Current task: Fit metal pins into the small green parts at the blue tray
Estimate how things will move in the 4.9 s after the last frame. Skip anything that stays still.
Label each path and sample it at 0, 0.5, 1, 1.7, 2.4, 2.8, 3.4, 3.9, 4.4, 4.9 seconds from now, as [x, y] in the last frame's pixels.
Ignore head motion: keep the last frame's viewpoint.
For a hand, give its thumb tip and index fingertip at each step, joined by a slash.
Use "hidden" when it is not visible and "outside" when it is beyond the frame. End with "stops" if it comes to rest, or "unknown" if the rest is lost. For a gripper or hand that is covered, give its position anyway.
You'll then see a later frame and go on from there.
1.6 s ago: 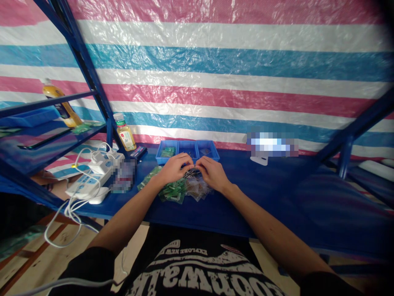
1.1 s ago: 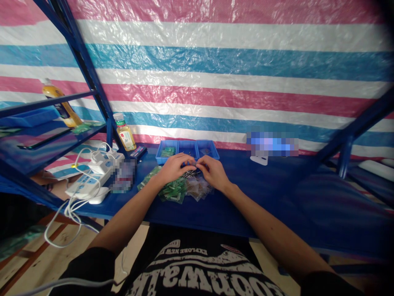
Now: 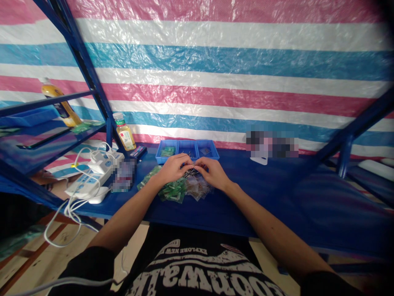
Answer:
small clear plastic bag: [193, 167] [194, 167] [195, 166] [194, 166] [203, 152] stops
small clear plastic bag: hidden hidden hidden hidden hidden hidden [193, 179] [191, 176] [194, 167] [195, 166]
left hand: [193, 166]/[191, 168] [194, 166]/[194, 167] [194, 168]/[193, 168] [195, 169]/[192, 170] [192, 160]/[190, 163] [190, 159]/[190, 162] [191, 159]/[191, 162] [191, 160]/[192, 163] [195, 167]/[191, 170] [196, 168]/[194, 170]
right hand: [195, 167]/[195, 169] [195, 167]/[197, 170] [197, 166]/[196, 166] [197, 166]/[195, 163] [208, 155]/[208, 154] [211, 151]/[210, 147] [191, 183]/[194, 179] [192, 176]/[195, 180] [196, 166]/[196, 167] [197, 166]/[196, 168]

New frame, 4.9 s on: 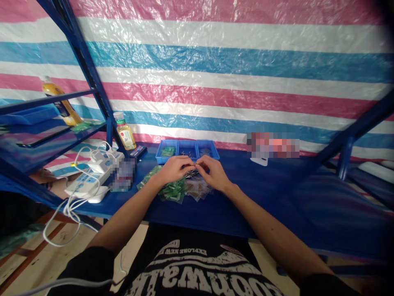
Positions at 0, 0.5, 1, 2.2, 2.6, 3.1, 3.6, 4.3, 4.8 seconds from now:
small clear plastic bag: [195, 166] [194, 167] [194, 166] [194, 167] [195, 160] [194, 164] [193, 161] [194, 163] [199, 156]
left hand: [196, 168]/[194, 170] [194, 166]/[193, 169] [194, 167]/[194, 168] [194, 166]/[194, 165] [190, 162]/[198, 160] [194, 163]/[195, 163] [188, 159]/[196, 156] [193, 163]/[196, 161] [192, 161]/[196, 151]
right hand: [197, 166]/[196, 168] [196, 166]/[196, 168] [196, 167]/[196, 169] [194, 168]/[195, 166] [197, 164]/[201, 156] [198, 162]/[197, 162] [196, 163]/[200, 166] [196, 165]/[198, 162] [204, 156]/[208, 155]

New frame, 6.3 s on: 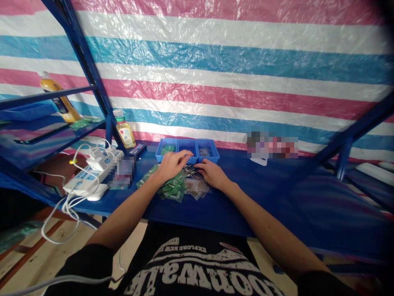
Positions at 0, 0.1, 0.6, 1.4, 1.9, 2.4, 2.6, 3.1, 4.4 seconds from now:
left hand: [190, 157]/[193, 156] [190, 157]/[193, 156] [190, 158]/[193, 156] [193, 164]/[193, 165] [194, 165]/[194, 166] [193, 165]/[194, 168] stops

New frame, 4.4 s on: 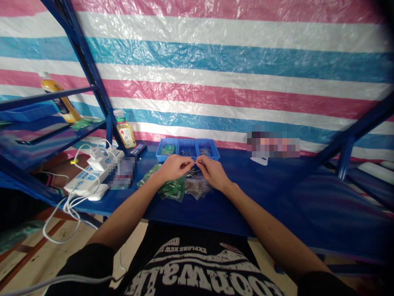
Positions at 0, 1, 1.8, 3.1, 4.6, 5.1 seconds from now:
right hand: [198, 165]/[195, 164] [201, 161]/[200, 165] [201, 162]/[199, 162] [197, 165]/[195, 166] [202, 159]/[202, 166] [203, 159]/[199, 155]

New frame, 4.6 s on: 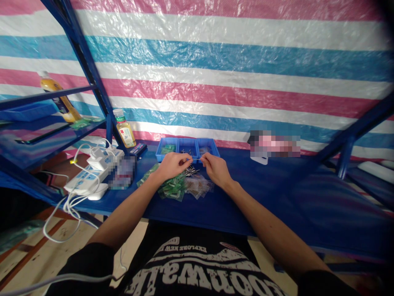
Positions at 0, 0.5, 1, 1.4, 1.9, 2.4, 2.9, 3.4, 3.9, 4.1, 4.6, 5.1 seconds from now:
small metal pin: [195, 160] [192, 157] [185, 151] hidden hidden hidden hidden hidden hidden hidden hidden hidden
left hand: [192, 162]/[192, 163] [189, 160]/[190, 161] [184, 152]/[186, 150] [189, 157]/[192, 156] [194, 165]/[195, 166] stops
right hand: [202, 159]/[202, 165] [203, 158]/[199, 155] [201, 169]/[198, 171] [201, 167]/[200, 169] [201, 161]/[198, 162] stops

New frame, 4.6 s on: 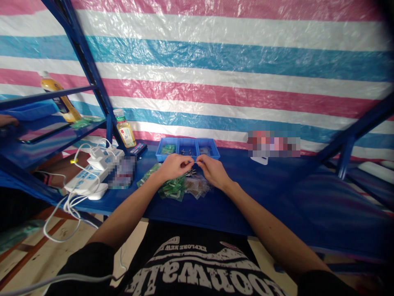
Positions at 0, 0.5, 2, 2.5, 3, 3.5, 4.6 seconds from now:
small metal pin: [195, 162] [196, 162] [196, 160] [196, 159] [196, 159] [195, 162] [185, 151]
left hand: [192, 165]/[192, 167] [191, 165]/[192, 167] [192, 162]/[193, 165] [192, 163]/[193, 164] [192, 162]/[192, 164] [193, 166]/[194, 167] [185, 153]/[185, 152]

